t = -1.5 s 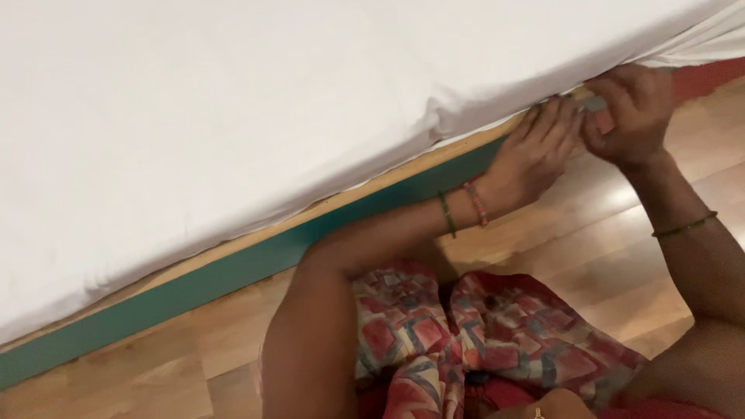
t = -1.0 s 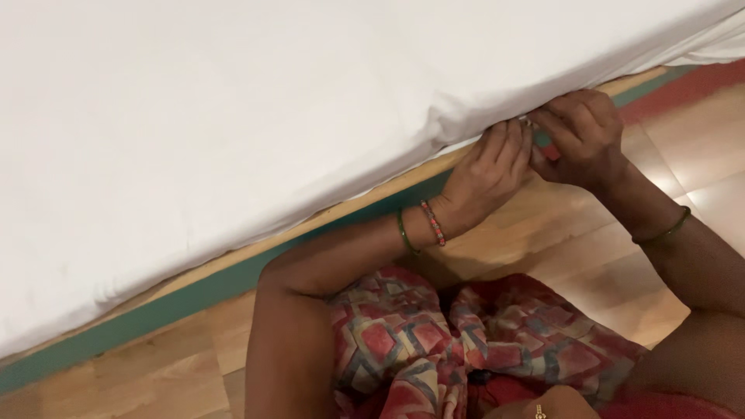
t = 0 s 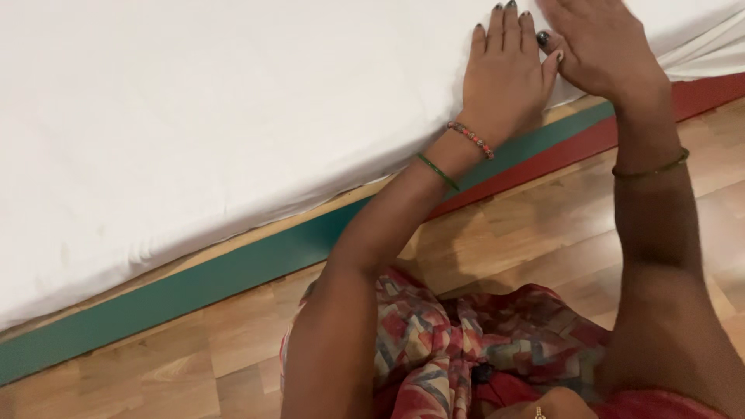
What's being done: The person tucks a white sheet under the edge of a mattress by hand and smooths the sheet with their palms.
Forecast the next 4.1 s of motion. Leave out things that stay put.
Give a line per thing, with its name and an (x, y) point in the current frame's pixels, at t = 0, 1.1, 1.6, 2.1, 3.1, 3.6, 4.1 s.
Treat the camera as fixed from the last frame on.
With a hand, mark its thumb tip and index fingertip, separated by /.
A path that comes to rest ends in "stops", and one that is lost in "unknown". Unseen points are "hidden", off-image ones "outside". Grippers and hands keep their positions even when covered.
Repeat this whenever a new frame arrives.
white bed sheet: (274, 102) (240, 145) (238, 138) (274, 118) (358, 131) (351, 138) (330, 116)
left hand: (557, 55)/(526, 12) (606, 76)/(583, 32) (662, 78)/(608, 32) (592, 91)/(568, 39) (578, 77)/(529, 22) (575, 81)/(529, 45) (557, 67)/(506, 33)
right hand: (550, 38)/(558, 0) (569, 38)/(575, 19) unknown

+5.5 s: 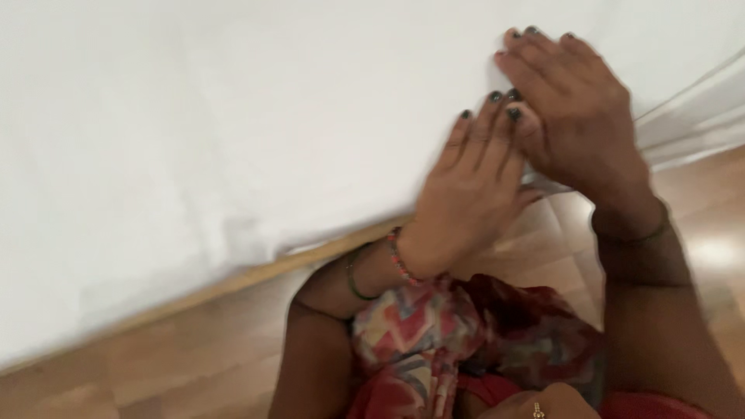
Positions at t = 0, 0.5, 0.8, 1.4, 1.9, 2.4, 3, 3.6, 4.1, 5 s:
white bed sheet: (303, 122) (351, 131) (351, 126) (335, 132) (340, 138) (330, 124) (339, 119) (332, 122) (332, 117) (320, 116)
left hand: (544, 190)/(513, 120) (486, 158)/(500, 117) (471, 195)/(488, 174) (470, 201)/(486, 181) (496, 198)/(492, 175) (495, 208)/(497, 176) (515, 186)/(525, 157) (518, 175)/(532, 150) (525, 181)/(543, 149) (523, 191)/(543, 160)
right hand: (519, 93)/(508, 57) (521, 145)/(521, 105) (521, 181)/(518, 150) (523, 163)/(516, 155) (525, 191)/(518, 168) (530, 167)/(514, 155) (558, 162)/(547, 151) (540, 163)/(542, 137) (580, 148)/(576, 135) (571, 151)/(573, 132)

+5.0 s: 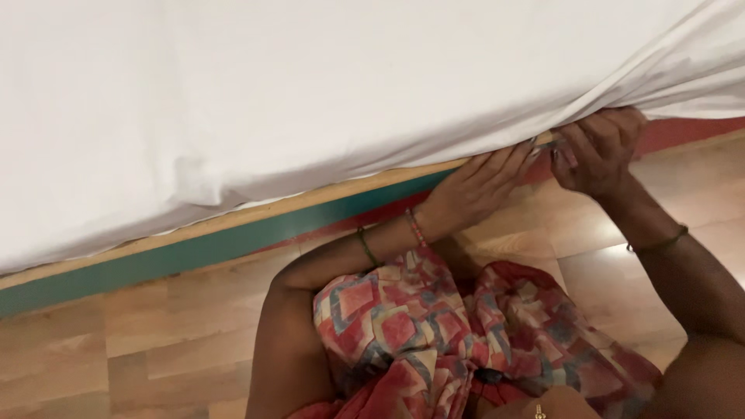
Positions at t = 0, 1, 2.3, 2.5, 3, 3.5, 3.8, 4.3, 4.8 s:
white bed sheet: (314, 91) (311, 94) (305, 92) (308, 86) (317, 85) (329, 88) (319, 85) (328, 83) (335, 76)
left hand: (507, 181)/(528, 150) (481, 167)/(482, 144) (462, 167)/(460, 140) (462, 170)/(467, 139) (496, 172)/(501, 134) (495, 156)/(498, 132) (495, 156)/(506, 125) (531, 157)/(548, 120) (553, 152)/(556, 128)
right hand: (560, 145)/(562, 126) (503, 159)/(503, 128) (479, 165)/(475, 132) (495, 166)/(486, 143) (531, 148)/(528, 129) (509, 149)/(517, 117) (525, 141)/(523, 117) (591, 128)/(585, 113) (571, 127)/(573, 111)

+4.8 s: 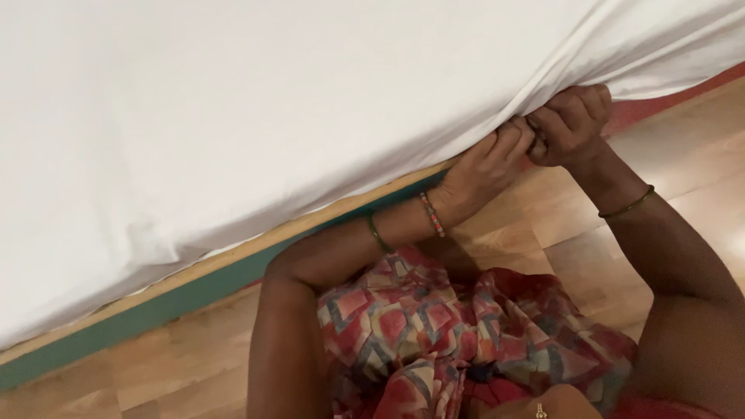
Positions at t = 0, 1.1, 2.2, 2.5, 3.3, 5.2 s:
white bed sheet: (291, 105) (301, 98) (289, 96) (295, 96) (304, 90) (206, 116)
left hand: (514, 148)/(513, 125) (566, 124)/(571, 95) (598, 48)/(600, 33) (603, 90)/(601, 71) (582, 104)/(593, 71) (632, 42)/outside
right hand: (528, 121)/(529, 105) (590, 97)/(593, 79) (686, 30)/(683, 38) (648, 61)/(651, 72) (625, 75)/(621, 64) (573, 13)/(588, 4)

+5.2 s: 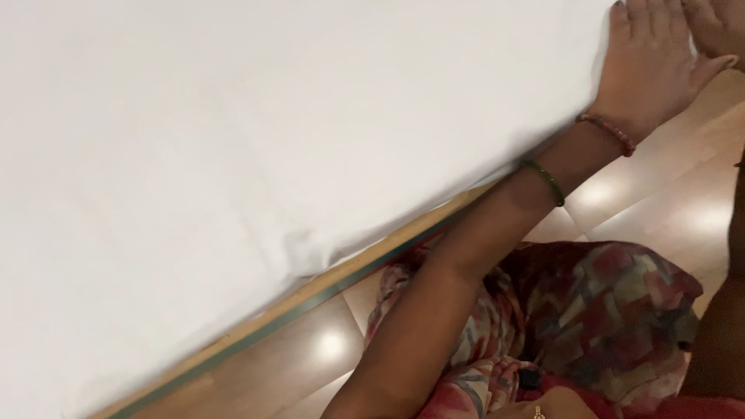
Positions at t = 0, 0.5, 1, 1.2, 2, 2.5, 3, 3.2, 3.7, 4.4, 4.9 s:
white bed sheet: (256, 140) (293, 120) (376, 94) (405, 91) (409, 108) (441, 51) (441, 85) (458, 75) (557, 52) (581, 154) (659, 145)
left hand: (736, 49)/outside (716, 59)/(695, 2) (689, 48)/outside (676, 59)/outside (621, 69)/outside (633, 71)/(628, 8) outside/(736, 66) outside/(729, 66) (729, 152)/(690, 106) (713, 152)/outside outside

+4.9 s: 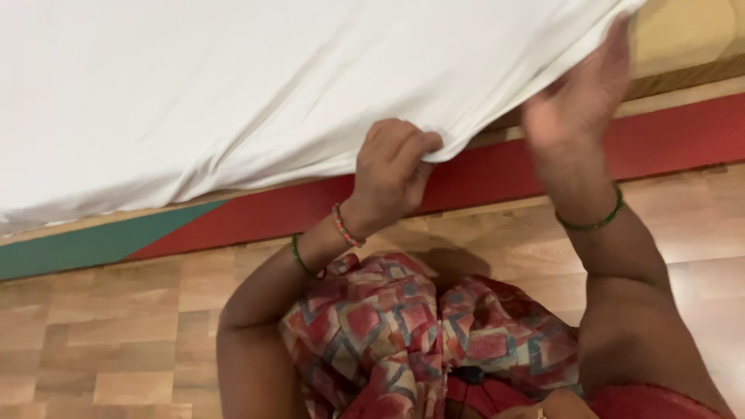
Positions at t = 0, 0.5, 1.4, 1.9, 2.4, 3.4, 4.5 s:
white bed sheet: (268, 87) (312, 108) (289, 123) (288, 125) (288, 126) (311, 131) (304, 132)
left hand: (422, 151)/(431, 137) (439, 167)/(442, 153) (376, 147)/(372, 134) (389, 165)/(390, 162) (347, 195)/(334, 190) (384, 197)/(375, 186) (377, 198)/(374, 185)
right hand: (605, 29)/outside (553, 80)/(604, 7) (450, 123)/(458, 118) (474, 129)/(474, 127) (394, 188)/(362, 187) (398, 200)/(384, 183) (385, 200)/(372, 177)

